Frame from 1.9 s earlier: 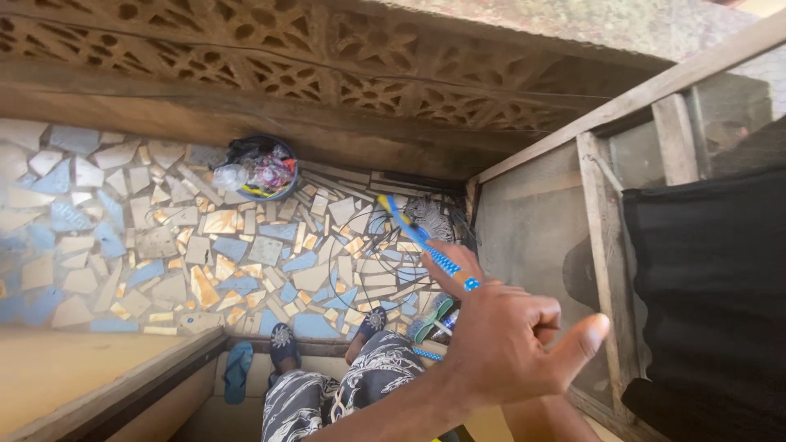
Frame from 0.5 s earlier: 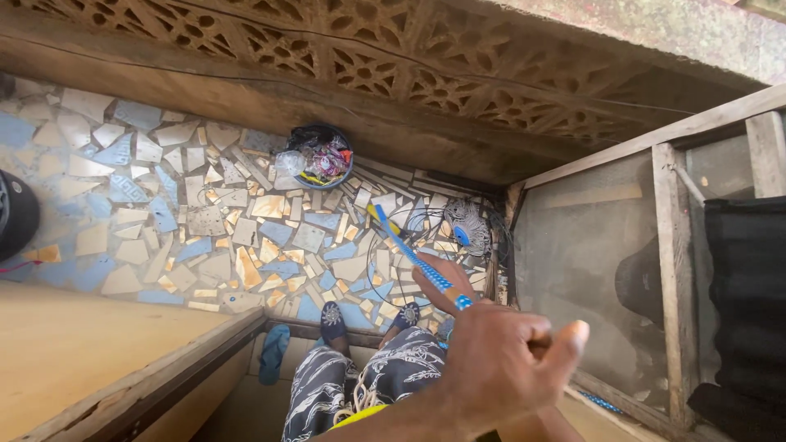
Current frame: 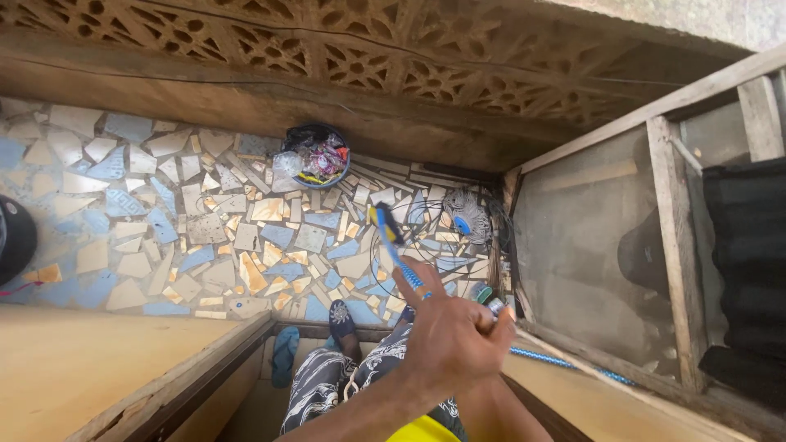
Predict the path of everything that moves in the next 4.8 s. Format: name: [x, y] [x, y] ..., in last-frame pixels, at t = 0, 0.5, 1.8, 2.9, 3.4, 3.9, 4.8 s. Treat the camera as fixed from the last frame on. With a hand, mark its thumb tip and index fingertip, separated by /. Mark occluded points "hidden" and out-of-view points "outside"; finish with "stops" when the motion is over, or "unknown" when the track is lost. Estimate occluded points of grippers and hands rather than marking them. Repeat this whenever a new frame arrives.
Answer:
blue-handled broom with yellow and black head: [405, 268] [393, 280] [273, 302] hidden hidden [260, 307] [394, 329]
left hand: [513, 316]/[478, 350] [488, 359]/[440, 398] outside [324, 285]/[287, 327] [321, 365]/[272, 393] outside outside
right hand: [408, 275]/[400, 273] [387, 286]/[393, 269] [276, 311]/[284, 311] [309, 269]/[303, 261] [268, 314]/[278, 295] [275, 357]/[269, 314] [406, 350]/[390, 316]

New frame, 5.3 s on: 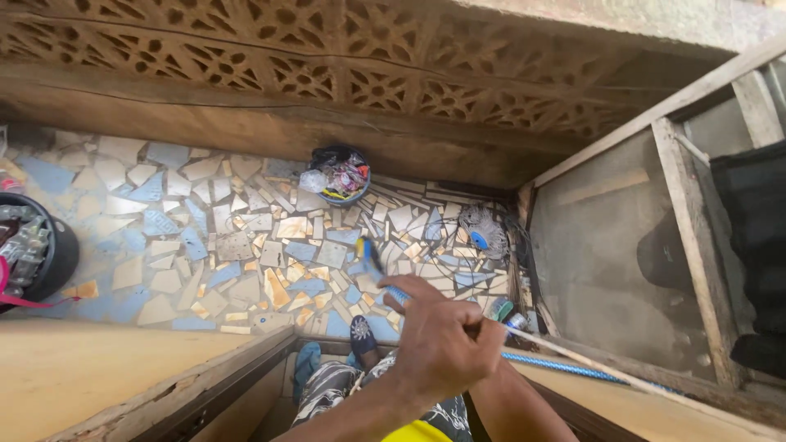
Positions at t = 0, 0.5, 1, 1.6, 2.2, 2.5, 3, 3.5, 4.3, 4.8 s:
blue-handled broom with yellow and black head: [383, 284] [371, 260] [281, 278] [215, 282] [224, 252] [219, 250] [210, 247] [235, 378] [269, 429] [325, 416]
left hand: [491, 323]/[467, 351] [399, 318]/[375, 329] [312, 338]/[269, 348] [228, 337]/[195, 333] [213, 265]/[202, 276] [156, 162]/[157, 191] [246, 261]/[210, 253] [278, 331]/[273, 338] [291, 367]/[293, 375] [327, 363]/[335, 367]
right hand: [433, 301]/[398, 287] [391, 289]/[376, 285] [323, 285]/[310, 282] [263, 295]/[260, 280] [288, 269]/[281, 274] [245, 250]/[235, 234] [210, 259]/[213, 261] [118, 409]/[149, 406] outside outside

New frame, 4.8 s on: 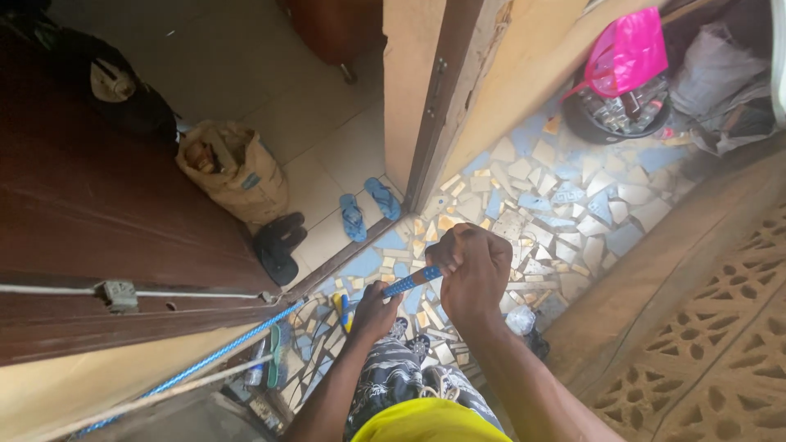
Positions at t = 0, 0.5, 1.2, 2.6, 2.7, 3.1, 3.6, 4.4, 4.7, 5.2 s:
blue-handled broom with yellow and black head: [391, 290] [396, 307] [428, 297] [534, 329] [527, 325] [534, 301] [536, 259] [548, 266] [571, 290] [559, 320]
left hand: [400, 292]/[389, 288] [401, 299]/[400, 297] [434, 289]/[420, 297] [522, 333]/[507, 324] [520, 332]/[504, 320] [524, 300]/[509, 300] [515, 266]/[510, 263] [523, 275]/[516, 274] [542, 304]/[538, 299] [539, 332]/[528, 327]
right hand: [462, 231]/[462, 265] [457, 311]/[448, 340] [505, 282]/[503, 312] [703, 359]/[691, 397] [693, 358]/[677, 388] [635, 336]/[611, 355] [655, 293]/[633, 298] [655, 304]/[631, 318] [694, 346]/[654, 349] [669, 377]/[643, 395]

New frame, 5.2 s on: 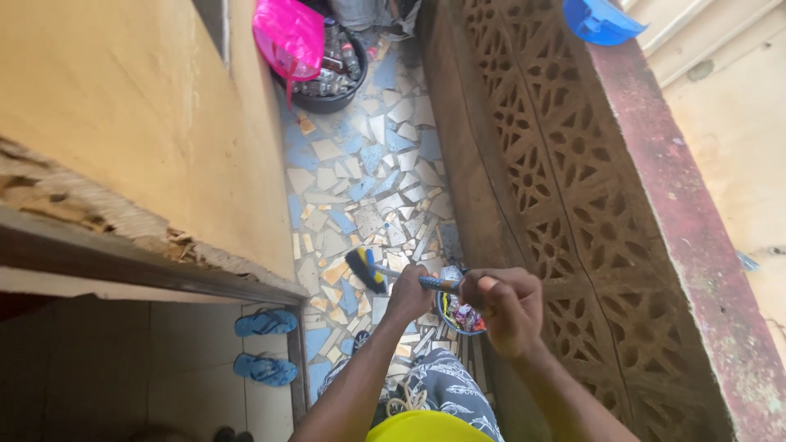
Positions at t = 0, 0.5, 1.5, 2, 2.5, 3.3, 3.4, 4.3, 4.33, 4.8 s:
blue-handled broom with yellow and black head: [421, 281] [433, 266] [393, 212] [403, 164] [386, 178] [369, 166] [375, 159] [418, 182] [421, 183] [422, 195]
left hand: [436, 279]/[427, 283] [449, 270]/[436, 270] [398, 224]/[392, 222] [410, 184]/[400, 185] [391, 198]/[391, 195] [384, 174]/[374, 182] [392, 170]/[383, 177] [418, 202]/[417, 199] [423, 202]/[420, 199] [430, 214]/[422, 212]
right hand: [500, 277]/[502, 311] [565, 235]/[550, 258] [486, 192]/[483, 204] [497, 132]/[485, 153] [442, 159]/[429, 179] [407, 164]/[392, 177] [421, 153]/[405, 169] [486, 183]/[462, 194] [494, 183]/[473, 195] [501, 188]/[495, 209]

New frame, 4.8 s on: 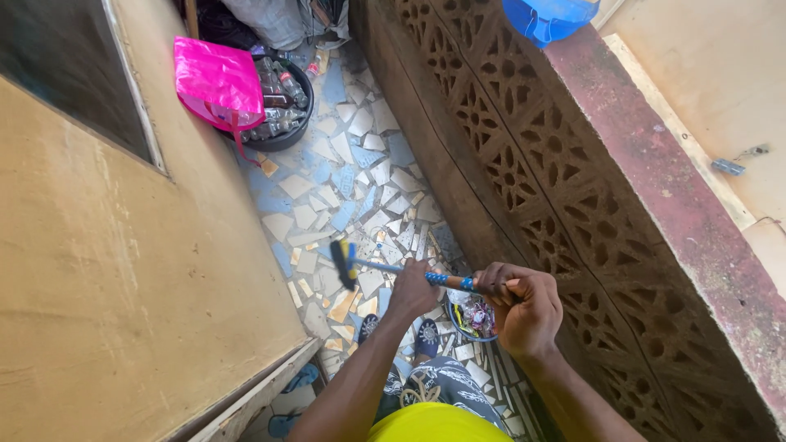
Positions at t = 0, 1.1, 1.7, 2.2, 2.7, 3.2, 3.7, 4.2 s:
blue-handled broom with yellow and black head: [427, 277] [490, 279] [477, 275] [467, 278] [490, 297] [517, 308] [536, 305] [480, 280]
left hand: [439, 281]/[429, 277] [499, 269]/[483, 277] [486, 264]/[475, 271] [478, 279]/[468, 275] [511, 295]/[499, 302] [540, 307]/[521, 295] [559, 299]/[536, 297] [546, 278]/[518, 286]
right hand: [518, 281]/[517, 306] [611, 274]/[609, 297] [551, 263]/[562, 277] [535, 270]/[546, 286] [605, 294]/[607, 317] [703, 285]/[697, 321] [642, 325]/[619, 274] [453, 288]/[456, 277]

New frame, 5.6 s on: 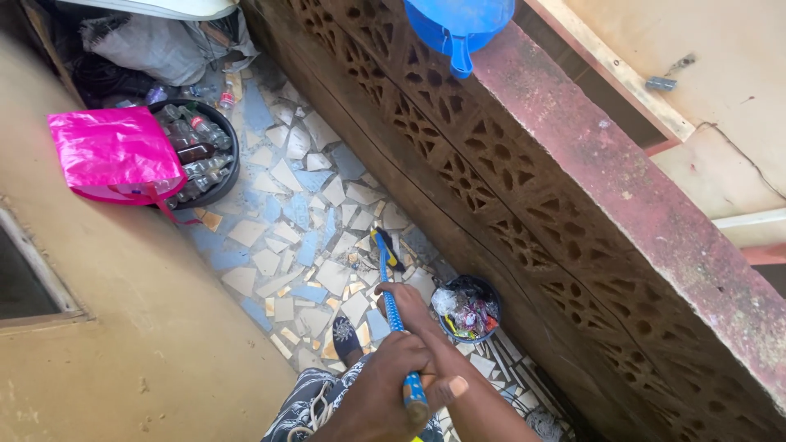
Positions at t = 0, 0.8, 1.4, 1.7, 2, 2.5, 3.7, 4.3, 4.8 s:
blue-handled broom with yellow and black head: [391, 304] [377, 298] [370, 285] [383, 290] [359, 305] [359, 299] [301, 255] [322, 247] [347, 213]
left hand: [462, 384]/[427, 385] [460, 373]/[415, 381] [439, 316]/[405, 357] [380, 333]/[354, 371] [374, 377]/[332, 388] [297, 381]/[282, 370] [181, 258]/[234, 308] [317, 259]/[323, 306] [330, 211]/[334, 262]
right hand: [387, 302]/[381, 290] [372, 298]/[365, 291] [363, 285]/[364, 267] [380, 289]/[382, 280] [355, 300]/[357, 295] [356, 296]/[360, 294] [316, 267]/[315, 258] [327, 253]/[333, 246] [349, 218]/[356, 214]

